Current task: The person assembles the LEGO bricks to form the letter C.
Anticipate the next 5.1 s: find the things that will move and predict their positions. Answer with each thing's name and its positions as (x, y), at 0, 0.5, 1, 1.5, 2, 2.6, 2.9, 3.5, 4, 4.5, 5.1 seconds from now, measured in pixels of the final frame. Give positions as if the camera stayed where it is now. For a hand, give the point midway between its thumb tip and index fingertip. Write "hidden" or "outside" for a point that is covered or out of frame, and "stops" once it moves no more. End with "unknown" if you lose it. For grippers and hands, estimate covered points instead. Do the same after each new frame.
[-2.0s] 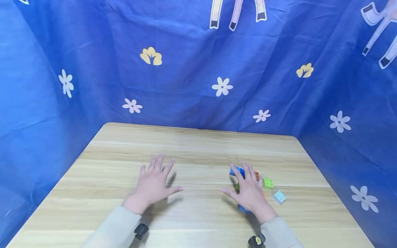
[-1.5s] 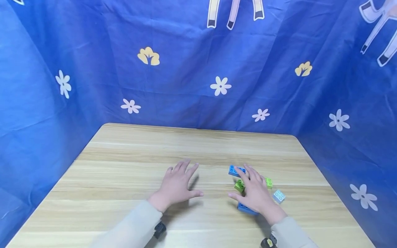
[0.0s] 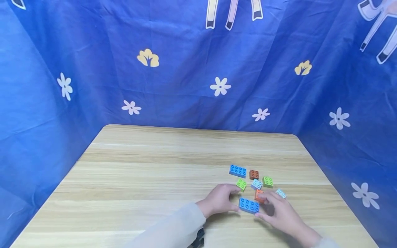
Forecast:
long blue 2x4 brick: (249, 206) (249, 206) (248, 205) (233, 199) (214, 193) (200, 193) stops
left hand: (232, 202) (233, 205) (232, 205) (216, 198) (197, 193) (183, 194) (181, 196) stops
right hand: (246, 208) (246, 211) (244, 210) (228, 202) (210, 195) (196, 195) (194, 197) (193, 197) (200, 194) (222, 189) (246, 193)

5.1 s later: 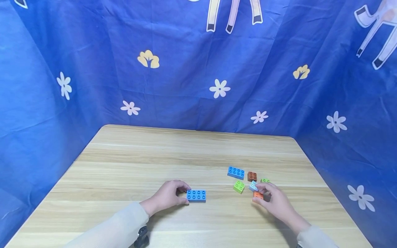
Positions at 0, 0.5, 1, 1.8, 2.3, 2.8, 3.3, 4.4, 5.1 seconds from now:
orange 2x2 brick: (258, 196) (258, 197) (259, 197) (233, 188) (210, 190) (195, 192) (189, 192) stops
right hand: (244, 194) (249, 199) (249, 199) (224, 190) (200, 192) (184, 193) (179, 193) stops

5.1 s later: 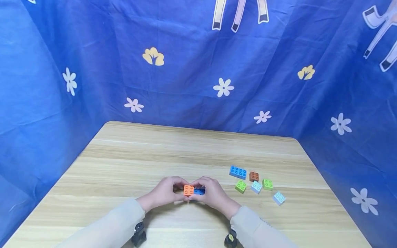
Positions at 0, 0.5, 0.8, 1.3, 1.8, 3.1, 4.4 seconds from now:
lime green 2x2 brick: (241, 186) (241, 186) (241, 186) (241, 186) (241, 186) (218, 185) (208, 191)
right hand: (178, 193) (178, 193) (191, 188) (215, 184) (230, 184) (207, 187) (196, 193)

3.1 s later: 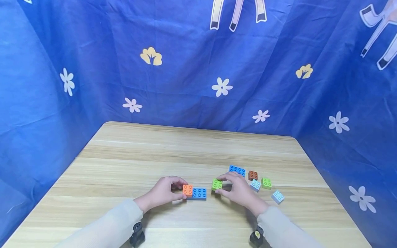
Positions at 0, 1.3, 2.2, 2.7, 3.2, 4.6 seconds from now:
lime green 2x2 brick: (217, 185) (207, 190) stops
right hand: (206, 187) (195, 193) (209, 188) (231, 186) (253, 187) (264, 192)

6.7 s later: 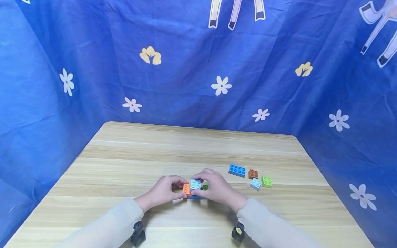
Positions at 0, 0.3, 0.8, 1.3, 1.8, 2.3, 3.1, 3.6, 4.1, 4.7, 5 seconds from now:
right hand: (181, 187) (176, 188) (173, 189) (174, 190) (174, 190) (174, 189) (195, 185) (218, 182) (241, 181) (254, 181) (255, 182)

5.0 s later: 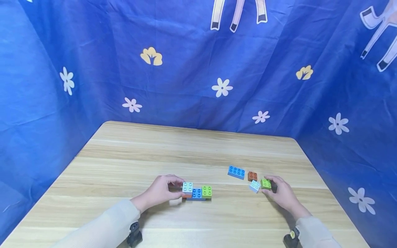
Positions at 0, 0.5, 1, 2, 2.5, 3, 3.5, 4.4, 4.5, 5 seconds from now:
lime green 2x2 brick: (266, 184) (266, 180) (249, 173) (200, 189) (191, 189) stops
right hand: (255, 184) (255, 180) (238, 174) (186, 189) (177, 190) (177, 190) (177, 191) (192, 189) (197, 188) (226, 186)

